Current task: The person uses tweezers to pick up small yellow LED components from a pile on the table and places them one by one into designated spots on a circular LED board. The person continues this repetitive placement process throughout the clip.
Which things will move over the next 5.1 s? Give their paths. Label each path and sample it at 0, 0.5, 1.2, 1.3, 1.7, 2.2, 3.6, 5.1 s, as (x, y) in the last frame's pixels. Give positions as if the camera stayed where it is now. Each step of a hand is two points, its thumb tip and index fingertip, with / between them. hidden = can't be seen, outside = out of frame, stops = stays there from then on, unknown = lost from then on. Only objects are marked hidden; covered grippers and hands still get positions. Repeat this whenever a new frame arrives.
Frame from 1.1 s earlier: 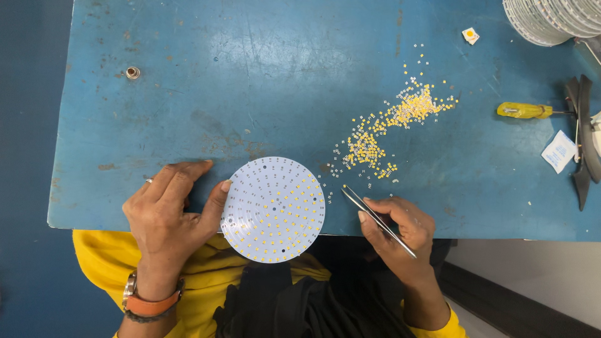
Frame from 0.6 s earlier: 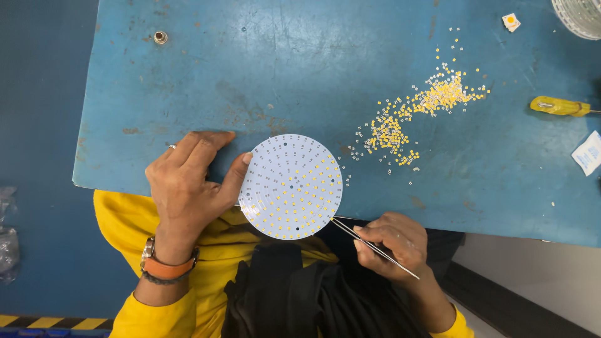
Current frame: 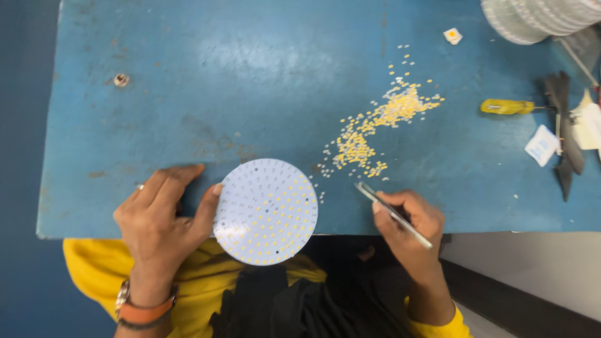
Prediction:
metal tweezers: (394, 215) (402, 213) (404, 216) (401, 216) (396, 215) (426, 211) (416, 218) (401, 213)
small yellow LED chip: hidden hidden hidden hidden (360, 182) (412, 199) hidden hidden
right hand: (376, 204)/(381, 198) (383, 199)/(391, 192) (386, 203)/(393, 195) (383, 203)/(391, 195) (378, 208)/(385, 196) (438, 211)/(427, 219) (397, 206)/(401, 201) (381, 205)/(390, 194)

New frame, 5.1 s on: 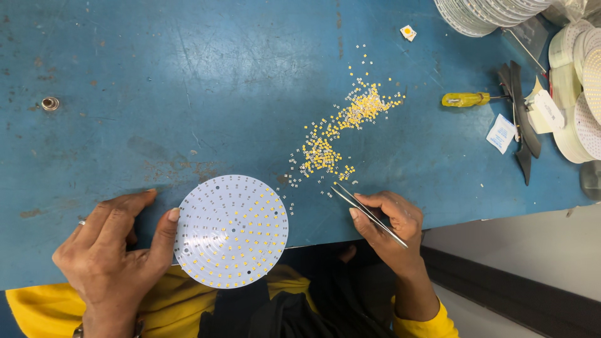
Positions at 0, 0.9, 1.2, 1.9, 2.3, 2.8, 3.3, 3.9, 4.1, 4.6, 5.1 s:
metal tweezers: (370, 215) (326, 278) (323, 277) (377, 210) (350, 230) (347, 227) (350, 225) (337, 252) (341, 232) (338, 232) (382, 205)
small yellow LED chip: (334, 183) (277, 252) (278, 249) hidden hidden hidden hidden hidden hidden hidden hidden
small yellow LED chip: hidden hidden hidden hidden hidden (309, 196) (312, 191) (289, 237) (290, 229) (287, 229) hidden
right hand: (350, 208)/(358, 196) (306, 268)/(313, 265) (303, 267)/(310, 262) (360, 198)/(369, 193) (338, 221)/(348, 208) (329, 219)/(337, 209) (332, 214)/(340, 204) (319, 252)/(321, 241) (324, 238)/(320, 226) (320, 239)/(317, 227) (362, 203)/(368, 193)

